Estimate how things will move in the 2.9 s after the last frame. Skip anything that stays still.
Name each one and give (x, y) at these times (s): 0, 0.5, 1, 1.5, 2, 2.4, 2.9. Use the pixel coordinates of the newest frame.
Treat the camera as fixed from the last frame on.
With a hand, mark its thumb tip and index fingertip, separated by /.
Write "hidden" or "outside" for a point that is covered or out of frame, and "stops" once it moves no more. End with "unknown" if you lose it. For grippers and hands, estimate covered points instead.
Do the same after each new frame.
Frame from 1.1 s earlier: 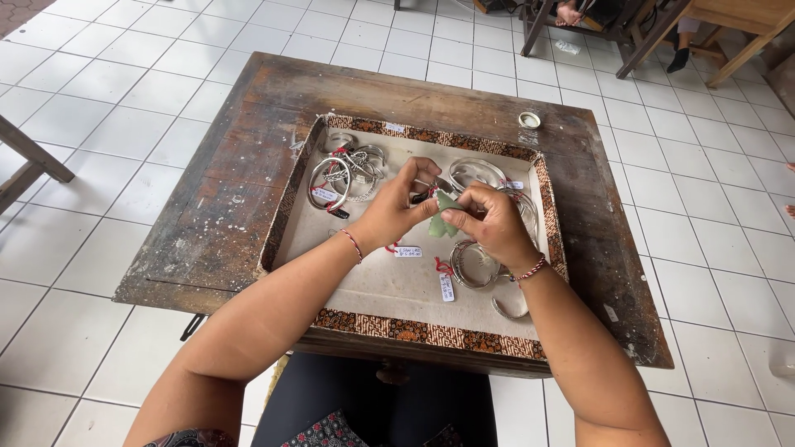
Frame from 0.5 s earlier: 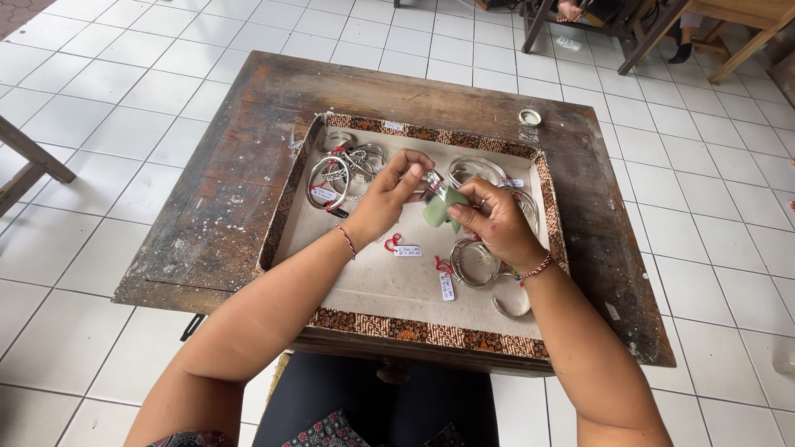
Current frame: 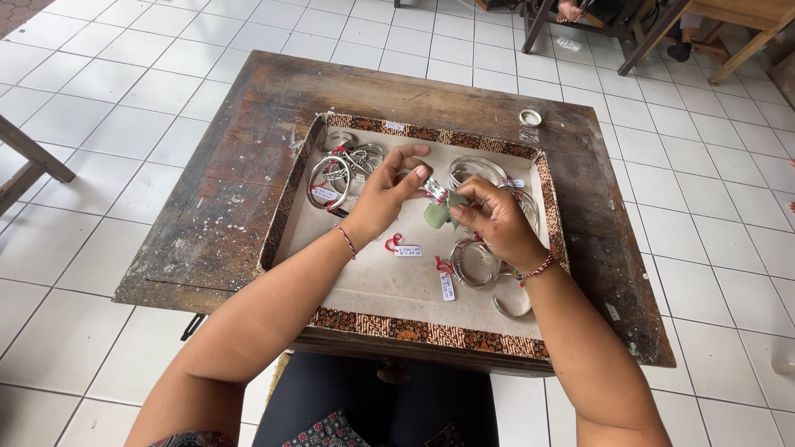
left hand: (427, 169)/(428, 151) (421, 170)/(447, 178) (436, 185)/(452, 184) (442, 199)/(440, 207) (436, 188)/(440, 186) (441, 191)/(444, 191) (431, 182)/(447, 183)

